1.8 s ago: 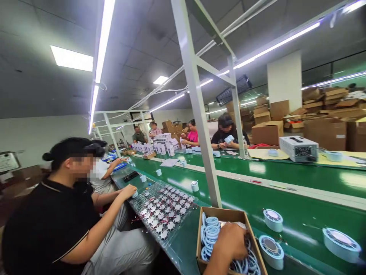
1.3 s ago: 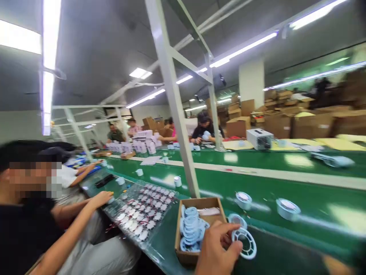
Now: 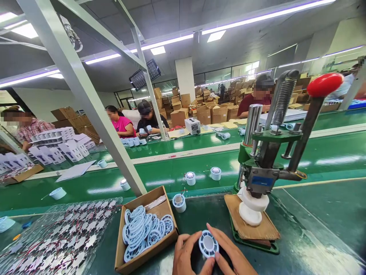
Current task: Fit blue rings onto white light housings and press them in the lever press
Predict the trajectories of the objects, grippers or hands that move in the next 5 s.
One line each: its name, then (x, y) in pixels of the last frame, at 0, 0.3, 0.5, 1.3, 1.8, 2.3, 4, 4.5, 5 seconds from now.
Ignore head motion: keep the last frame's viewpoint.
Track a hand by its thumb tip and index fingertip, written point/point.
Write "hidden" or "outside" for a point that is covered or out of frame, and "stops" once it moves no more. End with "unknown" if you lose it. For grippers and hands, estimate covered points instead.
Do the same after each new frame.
light blue spoked ring: (208, 243) (215, 242) (224, 222) (250, 206) (249, 213) (250, 205) hidden hidden hidden
round pale blue light housing: (208, 249) (214, 247) (223, 227) (249, 212) (248, 217) (249, 211) hidden hidden hidden
press lever with red knob: (309, 122) (309, 122) (309, 122) (307, 130) (335, 153) outside (313, 124) stops
left hand: (207, 259)/(200, 235) (220, 254)/(210, 233) (229, 235)/(218, 218) (254, 212)/(242, 196) (255, 219)/(236, 197) (256, 215)/(242, 192) (183, 221)/(189, 212) (155, 225)/(161, 222) (197, 261)/(197, 240)
right hand: (215, 251)/(206, 227) (230, 244)/(219, 223) (289, 215)/(275, 198) (320, 66)/(294, 79) unknown

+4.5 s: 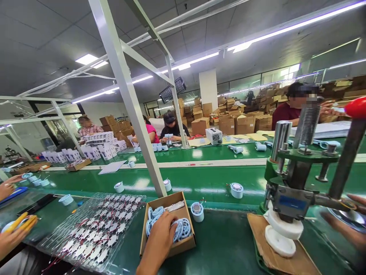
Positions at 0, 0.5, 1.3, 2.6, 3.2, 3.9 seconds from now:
round pale blue light housing: hidden hidden (242, 268) (242, 273) outside (275, 235)
light blue spoked ring: hidden (216, 274) (224, 251) (245, 263) (245, 266) (281, 229)
left hand: (176, 225)/(181, 224) (214, 274)/(215, 253) (221, 264)/(219, 237) outside/(238, 247) outside/(236, 249) (286, 239)/(270, 218)

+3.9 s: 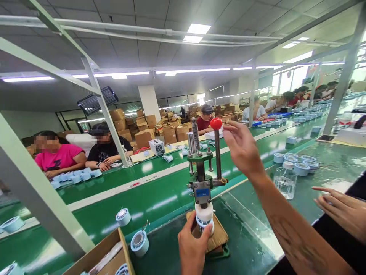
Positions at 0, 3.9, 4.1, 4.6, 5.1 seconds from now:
left hand: (207, 227)/(198, 213) outside outside outside/(176, 271) outside/(169, 274)

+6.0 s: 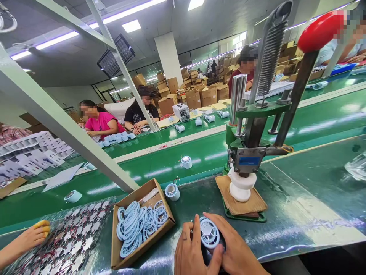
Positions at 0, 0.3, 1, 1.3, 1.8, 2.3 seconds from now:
round pale blue light housing: (209, 238) (206, 234) (206, 234) (206, 234) (206, 234) (217, 217)
light blue spoked ring: (208, 231) (206, 229) (206, 229) (206, 230) (206, 230) (217, 211)
left hand: (212, 244)/(197, 217) (209, 236)/(195, 220) (212, 238)/(196, 219) (211, 238)/(196, 220) (208, 240)/(197, 219) (220, 220)/(205, 202)
right hand: (217, 246)/(204, 217) (213, 243)/(203, 216) (213, 241)/(204, 214) (213, 243)/(204, 215) (215, 243)/(203, 214) (249, 217)/(239, 197)

